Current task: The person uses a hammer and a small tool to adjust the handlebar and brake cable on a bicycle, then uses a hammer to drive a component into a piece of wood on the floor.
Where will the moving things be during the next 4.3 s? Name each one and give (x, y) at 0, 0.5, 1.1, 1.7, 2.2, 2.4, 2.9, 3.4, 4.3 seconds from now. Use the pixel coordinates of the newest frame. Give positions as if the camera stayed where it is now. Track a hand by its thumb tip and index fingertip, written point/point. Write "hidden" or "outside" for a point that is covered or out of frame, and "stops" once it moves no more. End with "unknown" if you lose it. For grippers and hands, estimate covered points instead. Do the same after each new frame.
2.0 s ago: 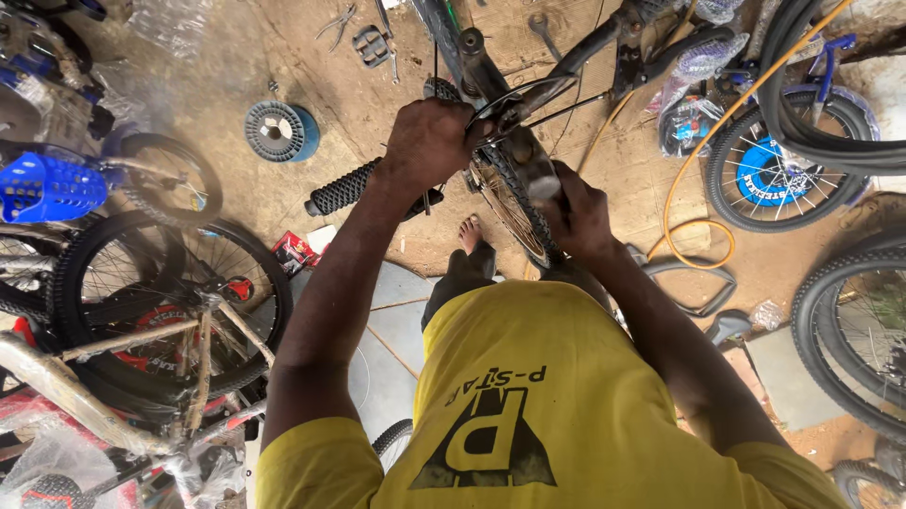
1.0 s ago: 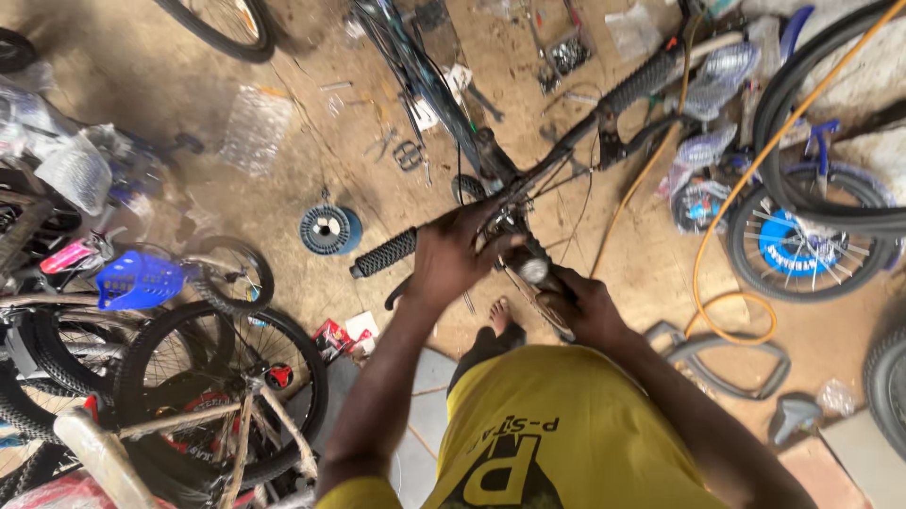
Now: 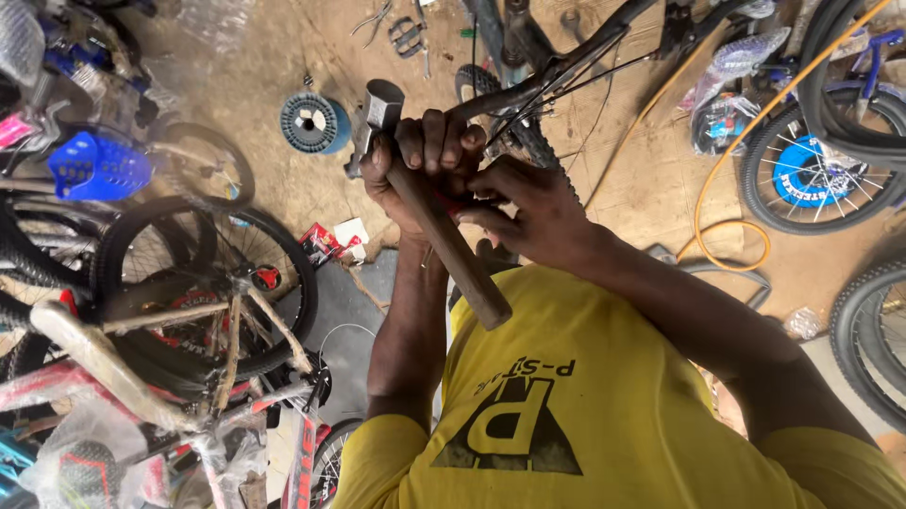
wooden-handled hammer: (425, 205) (455, 195) (482, 220) (481, 217) (347, 259) (310, 235) (381, 195) (537, 167) (546, 162)
small red-handled tool: (462, 211) (595, 198) (508, 195) (503, 208) (403, 241) (369, 211) (438, 176) (582, 158) hidden
small metal bolt: hidden hidden hidden hidden hidden (556, 127) (641, 151) (903, 286) hidden
left hand: (376, 145)/(410, 164) (417, 144)/(447, 166) (442, 189)/(459, 157) (446, 180)/(456, 187) (297, 227)/(308, 236) (256, 214)/(278, 228) (339, 168)/(358, 181) (516, 147)/(524, 158) (564, 167)/(567, 154)
right hand: (464, 221)/(474, 189) (546, 222)/(552, 204) (512, 189)/(521, 169) (488, 195)/(505, 182) (527, 168)/(530, 153) (563, 152)/(560, 133) (651, 167)/(660, 152) outside (743, 301)/(745, 296)

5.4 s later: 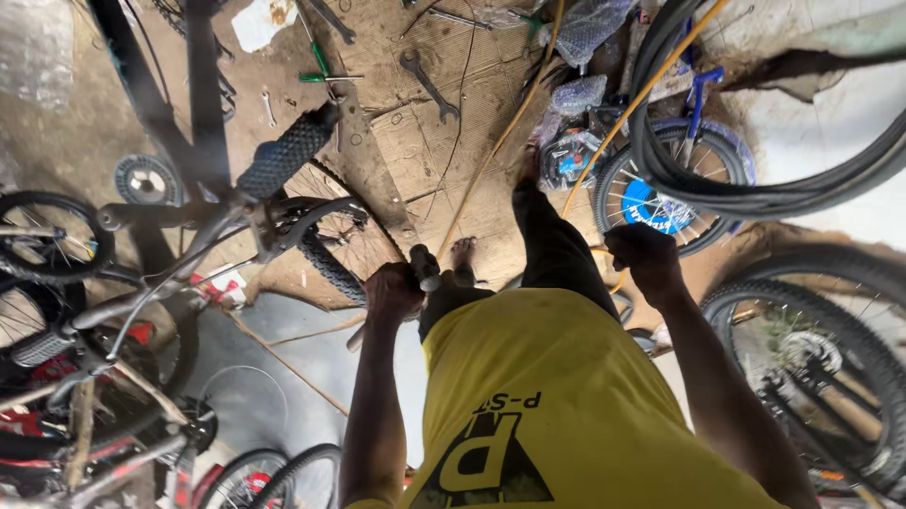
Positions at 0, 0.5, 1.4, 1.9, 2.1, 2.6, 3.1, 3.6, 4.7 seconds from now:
wooden-handled hammer: (408, 283) (498, 144) (553, 80) (557, 91) (555, 92) stops
left hand: (424, 280)/(415, 279) (515, 139)/(501, 138) (566, 70)/(564, 76) (566, 86)/(561, 89) (564, 86)/(561, 89) (559, 76)/(555, 83) stops
right hand: (612, 243)/(610, 240) (606, 108)/(601, 109) outside outside outside outside outside outside outside

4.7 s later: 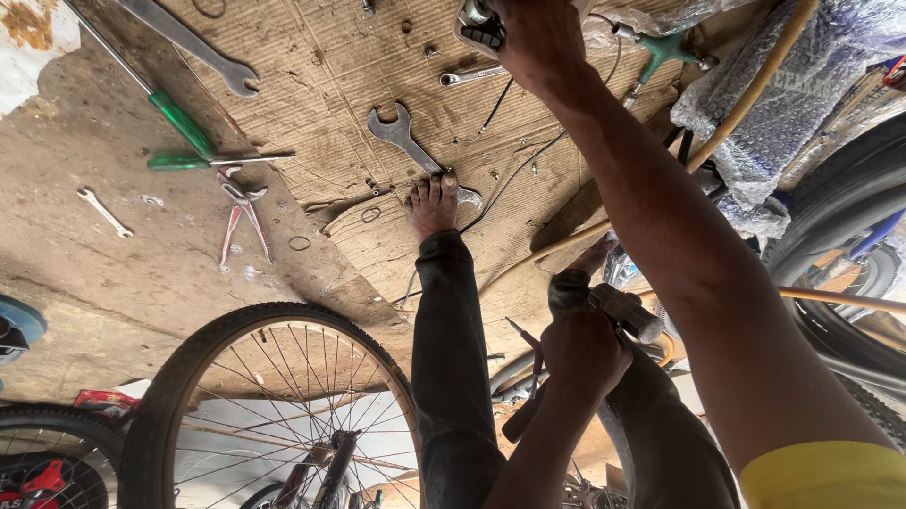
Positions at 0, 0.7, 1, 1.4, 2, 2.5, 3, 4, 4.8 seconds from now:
wooden-handled hammer: (592, 346) (588, 348) (589, 355) (544, 405) (539, 411) (541, 397) (546, 402) (594, 322) (600, 330)
small red-handled tool: (531, 341) (532, 342) (536, 345) (537, 343) (536, 343) (536, 336) (537, 339) (617, 312) (630, 325)
small tub of nuts and bolts: (488, 21) (503, 33) (503, 37) (513, 44) stops
silver ring spanner: (476, 75) (476, 75) (476, 75) (479, 80) (481, 84) (465, 105) (539, 106) stops
left hand: (611, 338)/(599, 338) (608, 341)/(601, 341) (610, 346)/(603, 346) (624, 343)/(611, 344) (625, 329)/(609, 330) (633, 323)/(610, 334) (637, 320)/(609, 320) (599, 282)/(580, 261) (593, 282)/(609, 275)
right hand: (509, 38)/(501, 5) outside outside/(545, 23) (421, 49)/(413, 34) (440, 96)/(430, 73) (463, 105)/(464, 85) (448, 119)/(457, 111) (629, 282)/(625, 274) (638, 297)/(642, 282)

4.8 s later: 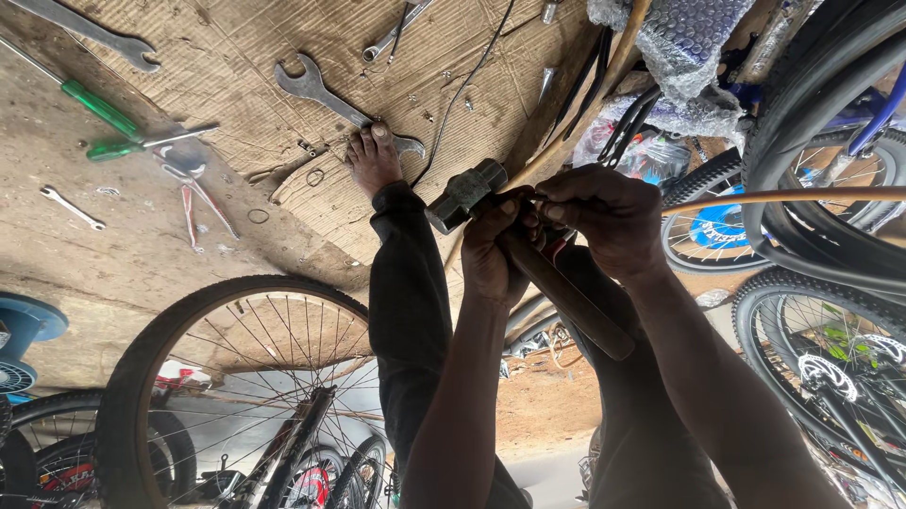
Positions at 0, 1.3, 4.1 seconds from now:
wooden-handled hammer: (524, 254) (500, 243) (507, 222)
small red-handled tool: (555, 245) (530, 227) hidden
left hand: (507, 204)/(528, 193) (483, 199)/(494, 192) (492, 177)/(502, 175)
right hand: (552, 211)/(553, 194) (530, 184)/(522, 176) outside

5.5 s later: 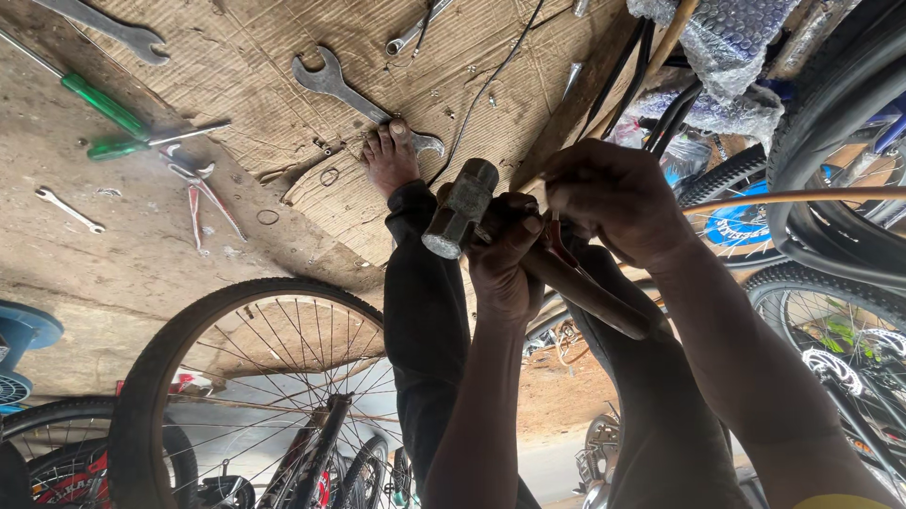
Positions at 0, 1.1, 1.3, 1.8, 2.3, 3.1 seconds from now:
wooden-handled hammer: (531, 254) (513, 243) (518, 242) (513, 240) (523, 250) (528, 245)
small metal bolt: hidden (551, 206) (556, 204) (561, 210) (541, 203) (548, 224)
left hand: (537, 223)/(524, 201) (547, 219)/(534, 202) (555, 220)/(543, 205) (553, 217)/(531, 207) (538, 216)/(531, 208) (558, 230)/(542, 215)
right hand: (567, 189)/(553, 166) (570, 208)/(575, 198) (573, 204)/(577, 196) (594, 198)/(578, 187) (553, 220)/(547, 201) (562, 217)/(559, 215)

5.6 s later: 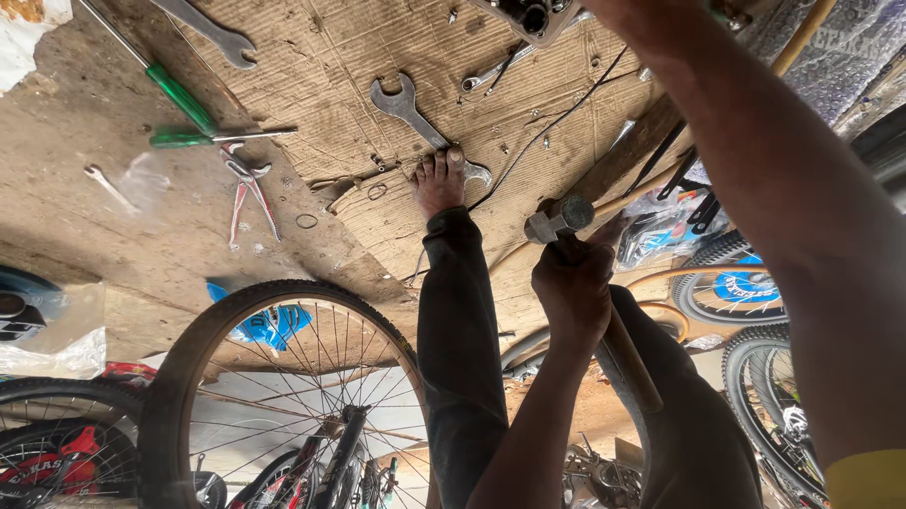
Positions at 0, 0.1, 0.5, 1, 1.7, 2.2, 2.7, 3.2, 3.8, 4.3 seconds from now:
wooden-handled hammer: (592, 290) (593, 288) (602, 282) (606, 282) (588, 344) outside outside outside outside outside
left hand: (604, 250)/(592, 264) (605, 249)/(594, 263) (610, 246)/(602, 258) (618, 241)/(616, 248) (619, 328)/(607, 317) outside outside outside outside outside

